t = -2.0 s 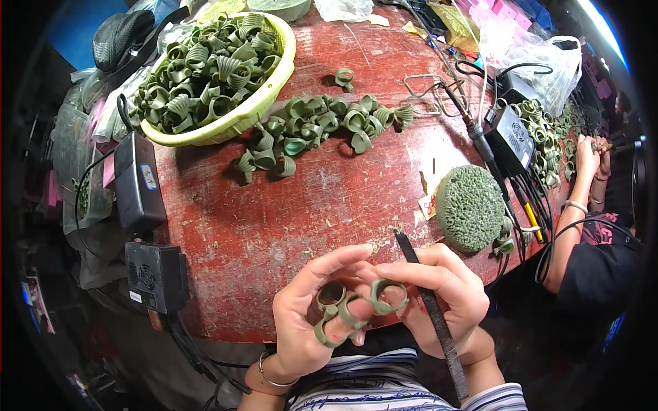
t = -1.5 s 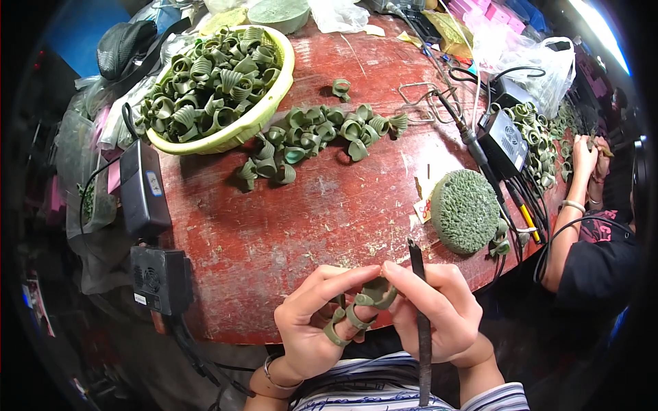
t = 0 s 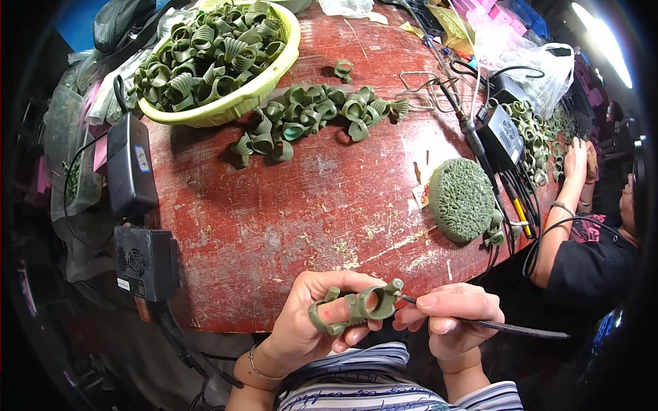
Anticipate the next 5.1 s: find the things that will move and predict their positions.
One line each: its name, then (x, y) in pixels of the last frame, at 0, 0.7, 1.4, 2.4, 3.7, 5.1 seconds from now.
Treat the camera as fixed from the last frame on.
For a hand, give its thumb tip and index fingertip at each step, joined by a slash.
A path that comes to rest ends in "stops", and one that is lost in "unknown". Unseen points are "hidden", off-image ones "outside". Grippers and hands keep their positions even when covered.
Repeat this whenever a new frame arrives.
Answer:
flat metal scraping knife: (481, 323) (477, 330) (418, 261) (488, 334) (476, 323) (384, 161)
bunch of green wax rings: (352, 309) (347, 300) (309, 285) (355, 320) (347, 309) (292, 278)
olive green wax ring: (358, 130) (358, 130) (361, 196) (390, 293) (381, 280) hidden
left hand: (362, 295)/(383, 289) (355, 285)/(377, 269) (329, 262)/(330, 246) (387, 325)/(396, 265) (377, 297)/(380, 259) (304, 253)/(311, 244)
right hand: (423, 321)/(420, 300) (415, 308)/(421, 288) (369, 213)/(385, 199) (460, 345)/(437, 318) (414, 317)/(416, 295) (365, 126)/(377, 116)

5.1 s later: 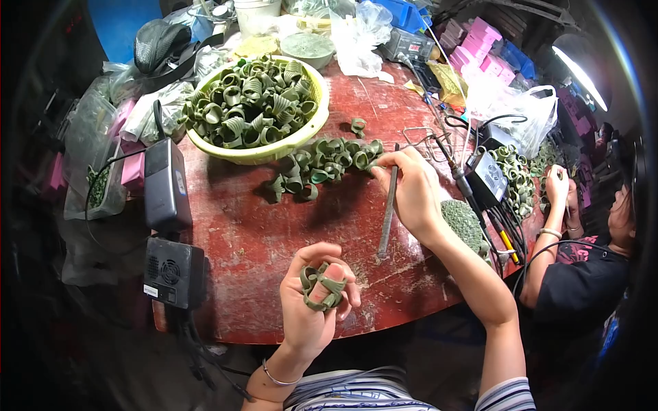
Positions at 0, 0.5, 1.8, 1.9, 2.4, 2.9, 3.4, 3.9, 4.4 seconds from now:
flat metal scraping knife: (390, 202) (381, 209) (443, 309) (442, 316) (475, 301) (479, 299) (405, 181) (447, 291) (473, 324)
bunch of green wax rings: (322, 288) (319, 288) (358, 329) (354, 320) (349, 333) (354, 331) (332, 292) (337, 306) (346, 329)
olive green wax ring: (374, 164) (374, 172) (388, 305) (386, 297) (384, 324) (388, 323) hidden hidden hidden
ribbed olive green wax ring: (403, 161) (403, 161) (403, 161) (403, 161) (403, 161) (403, 161) (401, 159) (376, 281) (382, 305)
olive green wax ring: (390, 159) (390, 159) (390, 159) (390, 159) (390, 159) (390, 159) (392, 157) (400, 192) (400, 192)
left hand: (333, 267)/(337, 262) (337, 270)/(332, 266) (395, 324)/(391, 284) (391, 320)/(384, 280) (386, 325)/(388, 304) (395, 322)/(396, 306) (347, 283)/(356, 253) (373, 301)/(360, 262) (382, 320)/(371, 285)
right hand: (376, 174)/(385, 166) (374, 181)/(384, 176) (410, 307)/(413, 286) (396, 316)/(404, 296) (440, 319)/(423, 310) (435, 315)/(421, 303) (395, 158)/(398, 149) (382, 274)/(386, 278) (436, 322)/(423, 294)

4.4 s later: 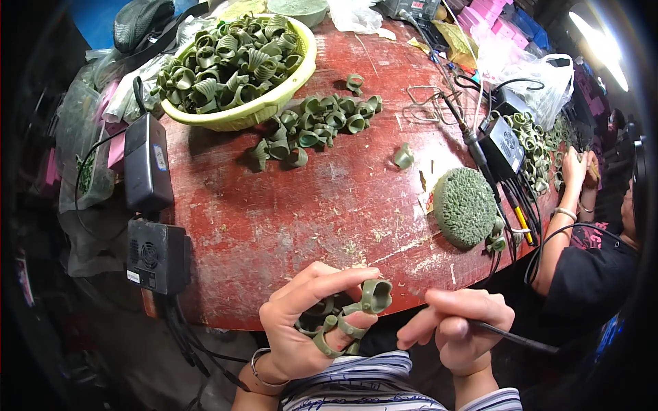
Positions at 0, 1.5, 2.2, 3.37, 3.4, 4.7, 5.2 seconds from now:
flat metal scraping knife: (483, 328) (442, 305) (458, 275) (460, 316) (460, 315) (450, 298) (381, 178)
bunch of green wax rings: (331, 323) (347, 298) (326, 288) (345, 304) (346, 303) (331, 291) (316, 284)
ribbed olive green wax ring: (375, 296) (381, 282) hidden hidden hidden hidden hidden
olive green wax ring: (403, 157) (403, 157) (385, 250) (381, 275) (381, 274) (356, 265) (320, 265)
olive green wax ring: hidden hidden hidden hidden hidden (362, 101) (345, 104)
left hand: (375, 315)/(363, 270) (384, 307)/(384, 267) (368, 286)/(353, 244) (382, 297)/(389, 275) (379, 296)/(389, 273) (370, 283)/(355, 244) (351, 278)/(329, 241)
right hand: (439, 322)/(425, 286) (396, 301)/(400, 280) (384, 269)/(403, 256) (408, 319)/(414, 298) (408, 319)/(415, 298) (398, 280)/(393, 261) (355, 134)/(348, 112)

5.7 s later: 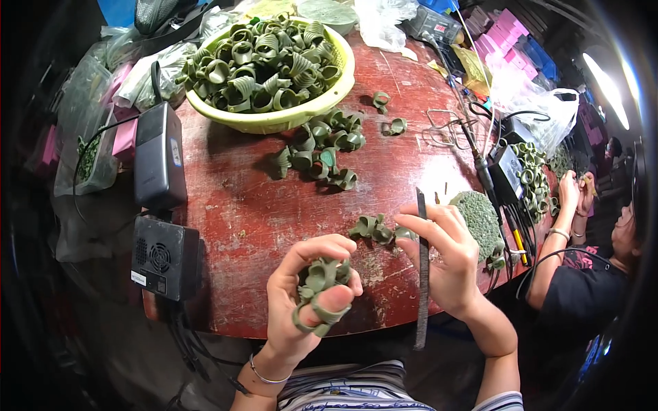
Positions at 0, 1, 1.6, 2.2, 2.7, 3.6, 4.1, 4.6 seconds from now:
flat metal scraping knife: (424, 267) (500, 317) (488, 326) (471, 288) (444, 280) (487, 337) (488, 323) (497, 323)
bunch of green wax rings: (322, 293) (375, 320) (375, 321) (365, 298) (351, 291) (385, 323) stops
olive green wax ring: (404, 234) (406, 300) (407, 301) (381, 275) hidden hidden hidden hidden
olive green wax ring: (382, 233) (412, 233) (412, 233) (412, 233) (416, 260) (418, 307) stops
left hand: (356, 294)/(348, 250) (419, 323)/(405, 281) (417, 322)/(408, 285) (396, 302)/(389, 256) (374, 284)/(371, 253) (417, 339)/(424, 293) (422, 325)/(411, 288) (422, 328)/(409, 291)
right hand: (399, 244)/(403, 220) (466, 324)/(447, 303) (443, 327)/(442, 307) (438, 253)/(440, 237) (425, 259)/(427, 241) (438, 344)/(434, 321) (454, 319)/(443, 302) (427, 331)/(430, 302)

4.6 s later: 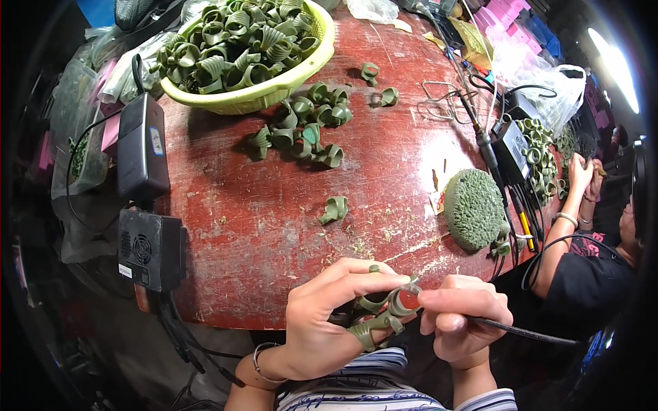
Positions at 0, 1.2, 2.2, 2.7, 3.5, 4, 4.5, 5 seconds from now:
flat metal scraping knife: (491, 324) (418, 265) (403, 256) (446, 267) (480, 323) (469, 248) (490, 317) (470, 302)
bunch of green wax rings: (368, 316) (255, 196) (247, 1) hidden hidden hidden hidden hidden
olive green wax ring: (334, 210) (381, 223) (368, 222) (373, 247) (381, 297) (382, 303) (373, 295) (375, 300)
left hand: (409, 323)/(393, 281) (256, 137)/(261, 88) outside (424, 225)/(420, 178) (385, 321)/(360, 273) (385, 326)/(391, 283) (395, 317)/(383, 273) (382, 323)/(388, 275)
right hand: (411, 329)/(414, 296) (390, 217)/(382, 194) (384, 216)/(371, 200) (432, 241)/(432, 208) (414, 322)/(414, 301) (414, 265)/(399, 260) (462, 337)/(433, 311) (397, 313)/(391, 287)

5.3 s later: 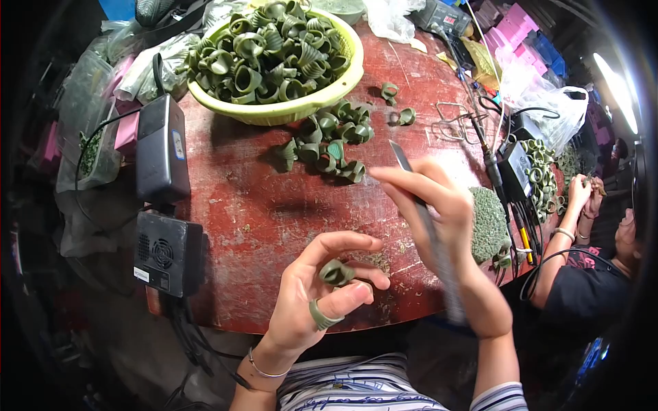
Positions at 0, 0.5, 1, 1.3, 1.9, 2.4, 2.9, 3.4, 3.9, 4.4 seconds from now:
flat metal scraping knife: (430, 228) (408, 301) (485, 329) (483, 319) (462, 304) (470, 312) (360, 225) (450, 265) (428, 241) (414, 167)
olive green wax ring: (336, 272) (328, 293) (351, 306) (345, 303) (345, 313) (338, 298) hidden hidden hidden hidden
olive green wax ring: (353, 172) (370, 283) (398, 300) (392, 293) (389, 298) (379, 285) hidden hidden hidden hidden
olive green wax ring: hidden hidden hidden hidden (324, 163) (324, 163) (326, 160) (407, 235) stops
bright green wax ring: (334, 151) (334, 151) (334, 151) (334, 151) (334, 151) (334, 151) (334, 151) (334, 151) (388, 211) (392, 248)
left hand: (368, 283)/(367, 245) (376, 292)/(367, 241) (401, 323)/(400, 274) (406, 303)/(397, 261) (412, 313)/(401, 274) (390, 298)/(385, 262) (312, 251)/(324, 251) (324, 250)/(331, 240) unknown
right hand: (392, 196)/(384, 176) (389, 275)/(376, 249) (433, 323)/(432, 301) (441, 318)/(440, 295) (407, 322)/(397, 298) (397, 303)/(396, 278) (338, 179)/(342, 170) (415, 224)/(418, 213) (398, 207)/(408, 200) (401, 129)/(415, 133)

